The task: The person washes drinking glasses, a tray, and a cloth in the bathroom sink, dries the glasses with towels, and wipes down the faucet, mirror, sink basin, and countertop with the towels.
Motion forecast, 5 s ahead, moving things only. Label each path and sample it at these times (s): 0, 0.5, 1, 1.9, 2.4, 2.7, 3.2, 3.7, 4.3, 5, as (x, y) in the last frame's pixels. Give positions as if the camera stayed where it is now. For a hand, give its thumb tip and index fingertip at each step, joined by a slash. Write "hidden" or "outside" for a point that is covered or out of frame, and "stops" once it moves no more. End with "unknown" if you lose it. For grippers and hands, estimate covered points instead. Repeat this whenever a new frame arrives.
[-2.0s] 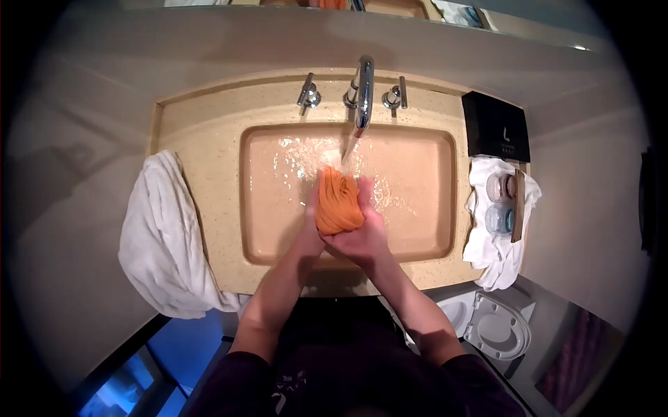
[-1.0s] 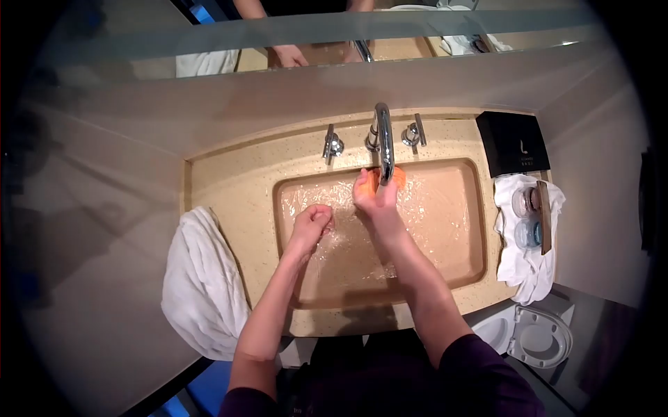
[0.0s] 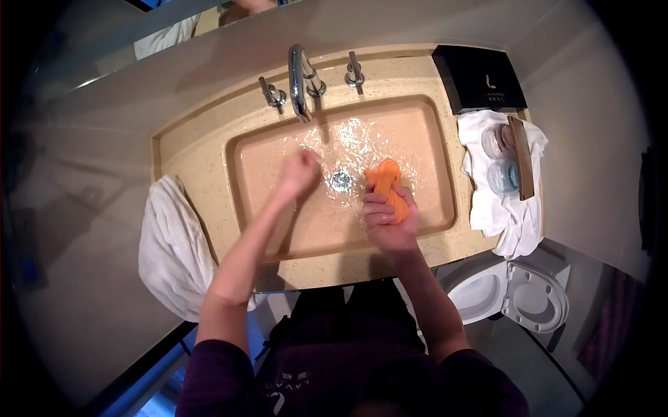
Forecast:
orange cloth: (387, 190) (364, 193) (326, 200) (356, 210) (345, 185) (325, 185) (312, 213) (328, 215) (309, 184) (322, 201)
left hand: (309, 154)/(310, 156) (352, 195)/(358, 193) (320, 156)/(333, 158) (360, 210)/(361, 197) (328, 162)/(333, 161) (330, 160)/(350, 177) (348, 166)/(338, 195) (349, 178)/(345, 196) (308, 181)/(307, 179) (316, 172)/(326, 175)
right hand: (398, 184)/(375, 183) (372, 194)/(348, 192) (327, 216)/(316, 216) (361, 192)/(349, 197) (359, 171)/(353, 159) (310, 239)/(300, 233) (296, 291)/(294, 276) (317, 261)/(317, 253) (339, 201)/(350, 165) (321, 207)/(312, 198)

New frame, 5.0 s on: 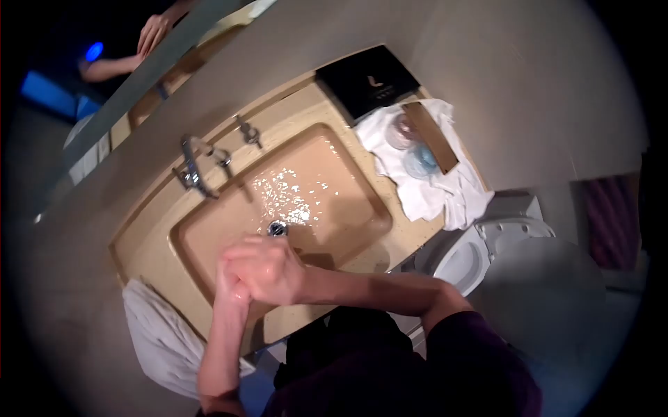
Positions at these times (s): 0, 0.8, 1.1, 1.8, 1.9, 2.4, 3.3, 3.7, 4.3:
orange cloth: (263, 255) (282, 267) (290, 269) (304, 270) (305, 270) (286, 258) (189, 325) stops
brown rectangular tray: (430, 137) (430, 137) (430, 137) (430, 137) (430, 137) (430, 137) (430, 137) (443, 130) (412, 204)
left hand: (241, 237)/(249, 236) (280, 245)/(282, 254) (295, 251)/(293, 254) (302, 243)/(304, 251) (301, 244)/(303, 251) (301, 270)/(290, 258) (271, 283)/(263, 263) (430, 186)/(416, 165) (442, 220)/(427, 194)
right hand: (245, 269)/(235, 264) (276, 317)/(275, 309) (282, 310)/(281, 305) (294, 307)/(295, 304) (295, 307)/(296, 303) (300, 309)/(298, 305) (446, 186)/(438, 188) (455, 155)/(453, 161) (469, 209)/(475, 197)

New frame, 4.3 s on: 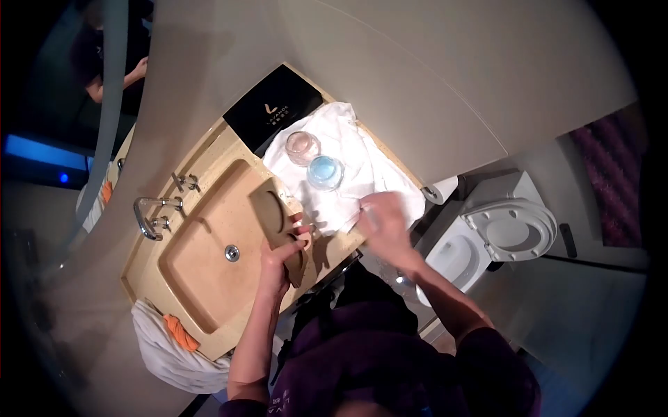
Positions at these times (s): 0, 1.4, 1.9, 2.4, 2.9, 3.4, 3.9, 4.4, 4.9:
brown rectangular tray: (278, 229) (314, 256) (197, 352) (191, 381) (180, 401) (155, 397) (158, 394) (150, 367) (110, 315)
white hand towel: (397, 198) (393, 338) (186, 349) (178, 380) (152, 374) (208, 389) (138, 334) (133, 272) (148, 273)
left hand: (302, 243)/(298, 216) (281, 245)/(333, 229) (189, 373)/(201, 349) (172, 386)/(170, 372) (167, 406)/(166, 396) (156, 413)/(150, 395) (165, 405)/(158, 379) (156, 378)/(160, 358) (113, 318)/(108, 311)
right hand: (364, 221)/(367, 207) (385, 381)/(427, 343) (174, 357)/(164, 342) (164, 385)/(160, 375) (128, 377)/(128, 370) (172, 365)/(169, 377) (113, 314)/(111, 318) (137, 295)/(128, 286) (160, 294)/(150, 292)

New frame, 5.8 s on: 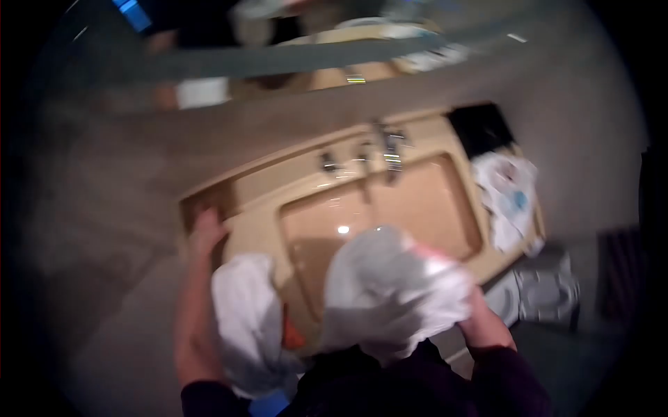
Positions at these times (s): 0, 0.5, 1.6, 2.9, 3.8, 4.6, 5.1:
white hand towel: (388, 292) (478, 297) (498, 271) (484, 280) (461, 294) (470, 296) (435, 301)
blue drinking glass: (515, 200) (515, 200) (515, 200) (484, 246) (436, 293) (479, 301) (486, 267)
left hand: (224, 226)/(218, 211) (468, 295)/(462, 281) (461, 253)/(448, 259) (497, 248)/(487, 237) (439, 283)/(435, 274) (448, 271)/(434, 251) (382, 328)/(390, 304)
right hand: (427, 272)/(396, 250) (500, 285)/(500, 266) (539, 255)/(535, 255) (491, 289)/(484, 263) (449, 314)/(436, 302) (493, 315)/(487, 307) (500, 279)/(495, 270)

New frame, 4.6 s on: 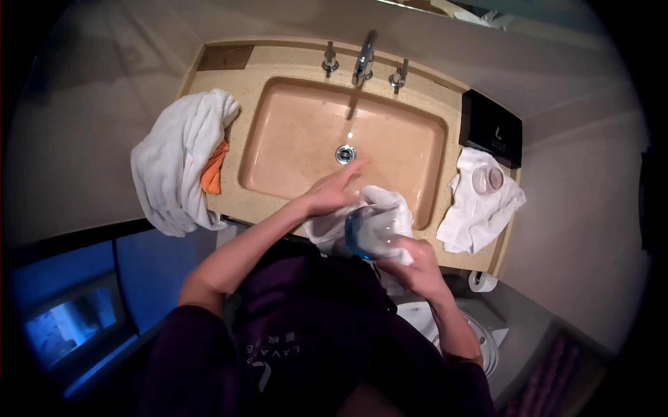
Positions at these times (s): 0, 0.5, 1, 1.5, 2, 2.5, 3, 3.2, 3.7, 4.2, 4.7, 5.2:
white hand towel: (365, 221) (325, 192) (284, 183) (272, 147) (255, 153) (238, 168) (204, 144) (196, 125) (226, 80) (206, 97) (310, 194) (452, 270)
blue drinking glass: (371, 232) (399, 203) (277, 200) (262, 142) (251, 130) (233, 120) (192, 120) (185, 100) (180, 60) (206, 48) stops
left hand: (366, 194)/(366, 170) (262, 177)/(287, 169) (270, 150)/(292, 141) (229, 136)/(245, 130) (215, 125)/(245, 113) (217, 156)/(219, 152) (189, 136)/(207, 107) (180, 99)/(200, 95) (181, 53)/(181, 59) (215, 52)/(201, 41) (220, 56)/(212, 49) (389, 133)/(395, 126)
right hand: (378, 265)/(377, 250) (407, 229)/(409, 218) (283, 218)/(276, 208) (263, 193)/(258, 179) (262, 161)/(256, 149) (263, 114)/(259, 116) (208, 128)/(203, 129) (195, 140)/(181, 111) (229, 70)/(234, 56) (229, 80)/(233, 74) (403, 207)/(372, 221) (476, 263)/(459, 237)

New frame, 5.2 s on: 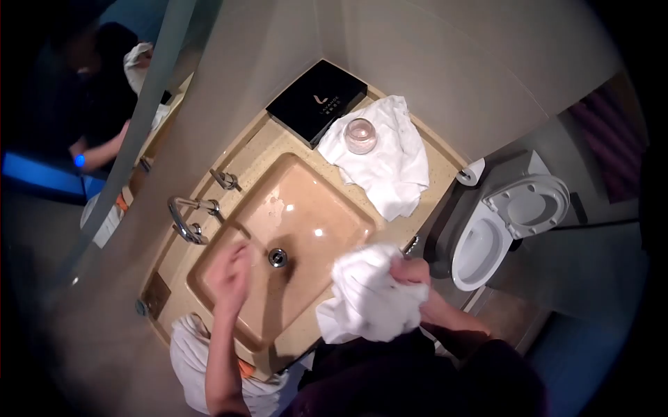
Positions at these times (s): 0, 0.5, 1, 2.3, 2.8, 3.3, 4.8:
white hand towel: (373, 294) (387, 229) (327, 277) (295, 323) (304, 322) (290, 311) (267, 308)
pink drinking glass: (360, 136) (353, 132) (274, 266) (272, 318) (259, 292) (306, 231) (257, 317)
left hand: (244, 253)/(241, 243) (371, 149)/(362, 123) (290, 262)/(278, 246) (250, 313)/(255, 298) (326, 318)/(312, 279) (283, 364)/(279, 341) (222, 319)/(236, 309)
right hand: (383, 265)/(352, 258) (414, 210)/(416, 203) (327, 291)/(303, 267) (281, 331)/(275, 324) (293, 306)/(278, 290) (348, 249)/(332, 212) (277, 335)/(277, 335)

